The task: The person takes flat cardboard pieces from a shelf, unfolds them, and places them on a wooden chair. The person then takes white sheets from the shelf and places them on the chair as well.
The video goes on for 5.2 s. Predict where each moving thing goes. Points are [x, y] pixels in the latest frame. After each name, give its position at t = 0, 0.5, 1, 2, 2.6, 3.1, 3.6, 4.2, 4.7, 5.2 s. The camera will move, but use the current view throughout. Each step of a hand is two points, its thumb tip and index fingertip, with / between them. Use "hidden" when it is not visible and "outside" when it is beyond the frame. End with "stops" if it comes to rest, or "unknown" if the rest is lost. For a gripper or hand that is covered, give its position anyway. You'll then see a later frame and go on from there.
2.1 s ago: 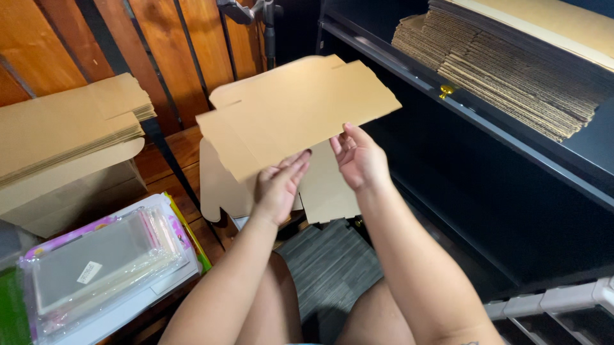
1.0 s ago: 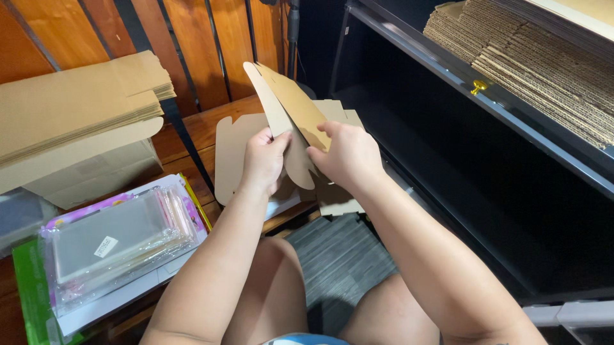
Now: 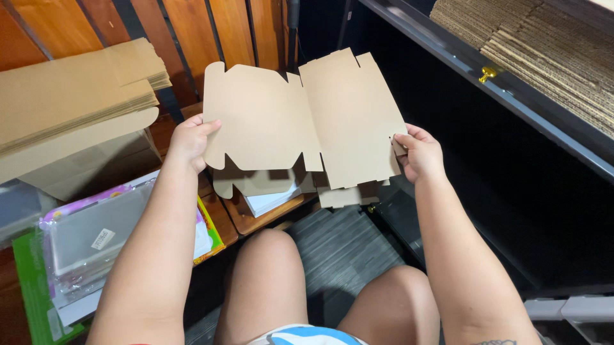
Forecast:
brown cardboard box blank: [309, 123] [304, 140] [300, 142] [299, 144] [308, 141] stops
left hand: [223, 122]/[220, 117] [231, 144]/[226, 141] [227, 158]/[221, 145] [236, 155]/[219, 147] [289, 162]/[284, 145] stops
right hand: [394, 135]/[398, 124] [380, 158]/[384, 150] [374, 166]/[382, 158] [373, 167]/[383, 160] [326, 174]/[327, 157] [324, 174]/[325, 163] [325, 173]/[329, 162] stops

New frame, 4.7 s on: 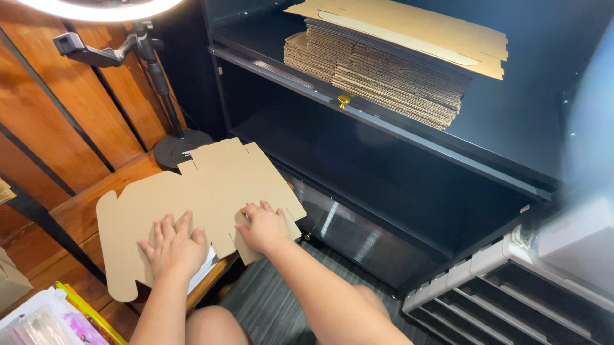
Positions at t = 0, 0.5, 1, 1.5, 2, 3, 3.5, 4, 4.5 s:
brown cardboard box blank: [407, 29] [407, 29] [407, 29] [407, 29] [407, 29] [407, 29] [414, 8] [417, 10] [412, 14]
left hand: [199, 228]/[188, 214] [199, 228]/[189, 214] [200, 227]/[188, 214] [199, 228]/[189, 213] [200, 228]/[189, 214] [344, 72]/[344, 50] [391, 61]/[397, 36] [378, 71]/[392, 43] [370, 74]/[389, 47]
right hand: [239, 225]/[242, 212] [239, 225]/[242, 212] [239, 225]/[242, 212] [240, 225]/[242, 213] [239, 225]/[243, 213] [434, 42]/[447, 24] [425, 46]/[424, 42] [422, 50]/[425, 45] [422, 50]/[424, 46]

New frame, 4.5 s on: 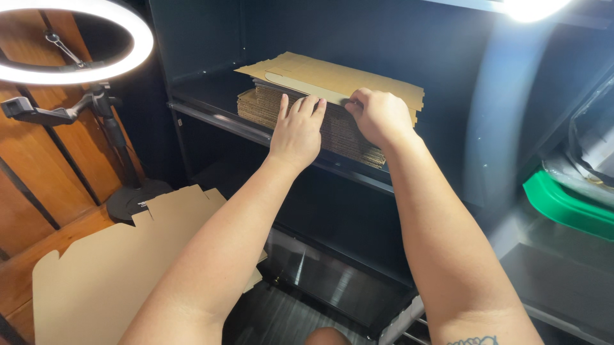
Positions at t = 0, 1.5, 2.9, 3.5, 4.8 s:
left hand: [310, 126]/[324, 103] [326, 99]/[321, 97] [339, 103]/[328, 95] [338, 106]/[330, 95] [300, 78]/[306, 78]
right hand: [351, 106]/[353, 102] [351, 104]/[353, 100] [361, 96]/[349, 86] [359, 96]/[356, 99] [343, 109]/[339, 110]

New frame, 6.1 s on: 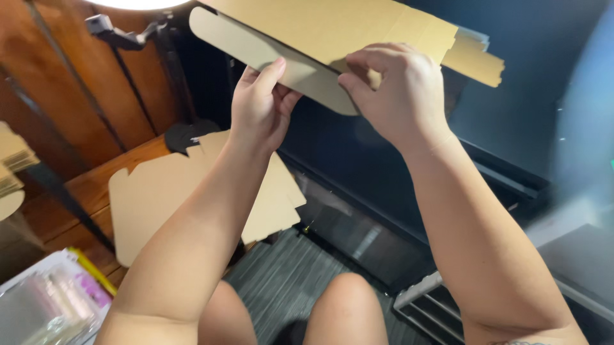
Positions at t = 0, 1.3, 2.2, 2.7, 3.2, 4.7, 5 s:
brown cardboard box blank: [321, 34] [182, 179] [189, 190] [186, 191] [186, 191] [190, 183] [190, 183]
left hand: [281, 62]/[281, 54] [114, 167]/[113, 167] [117, 201]/[111, 202] [123, 212]/[112, 207] [127, 214]/[104, 209] [210, 204]/[203, 194] [212, 202]/[205, 191]
right hand: [344, 77]/[349, 61] [299, 148]/[294, 134] [285, 187]/[285, 179] [278, 189]/[284, 177] [278, 192]/[288, 177] [238, 200]/[241, 188] [240, 197]/[242, 186]

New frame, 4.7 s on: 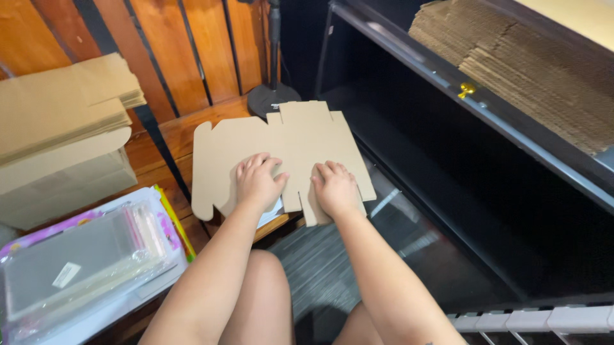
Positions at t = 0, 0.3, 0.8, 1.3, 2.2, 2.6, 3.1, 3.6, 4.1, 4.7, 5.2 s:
brown cardboard box blank: [580, 17] [580, 17] [580, 17] [580, 17] [580, 17] [580, 17] [594, 19] [589, 21] [557, 2] [410, 56] [312, 139]
left hand: [286, 175]/[280, 163] [288, 173]/[283, 161] [287, 172]/[283, 161] [288, 173]/[285, 161] [291, 169]/[284, 159] [444, 57]/[441, 55] [558, 3]/[539, 19] [552, 12]/[536, 19] [524, 7]/[509, 13] [400, 117]/[386, 99] [208, 103]/[252, 120]
right hand: [313, 177]/[317, 166] [317, 175]/[319, 164] [316, 175]/[318, 165] [318, 176]/[321, 167] [346, 192]/[346, 183] [526, 89]/[534, 84] outside outside/[607, 53] [588, 56]/[591, 69] [439, 98]/[442, 104] [373, 119]/[368, 114]

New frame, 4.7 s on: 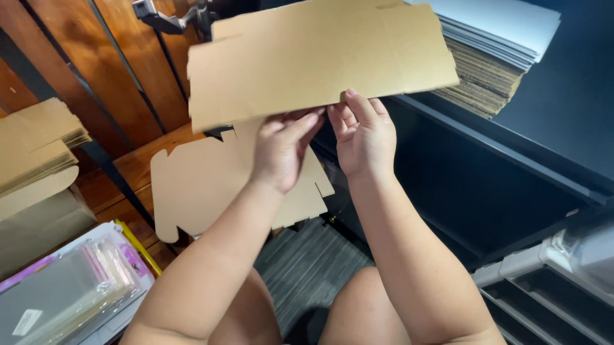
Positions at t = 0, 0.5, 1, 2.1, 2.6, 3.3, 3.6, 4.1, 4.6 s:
brown cardboard box blank: [321, 59] [256, 147] [237, 158] [245, 159] [248, 171] [244, 173] [243, 174] [245, 174] [247, 166]
left hand: [322, 113]/[308, 99] [143, 128]/[192, 138] [206, 149]/[203, 138] [151, 165]/[148, 157] [161, 180]/[158, 175] [168, 185]/[154, 182] [168, 189]/[154, 184] [168, 192]/[154, 198] [182, 177]/[166, 184]
right hand: [348, 91]/[355, 96] [307, 120]/[303, 116] [278, 142]/[289, 127] [324, 146]/[330, 135] [321, 163]/[324, 154] [312, 171]/[321, 163] [313, 173]/[323, 163] [315, 173]/[320, 171] [312, 150]/[318, 144]

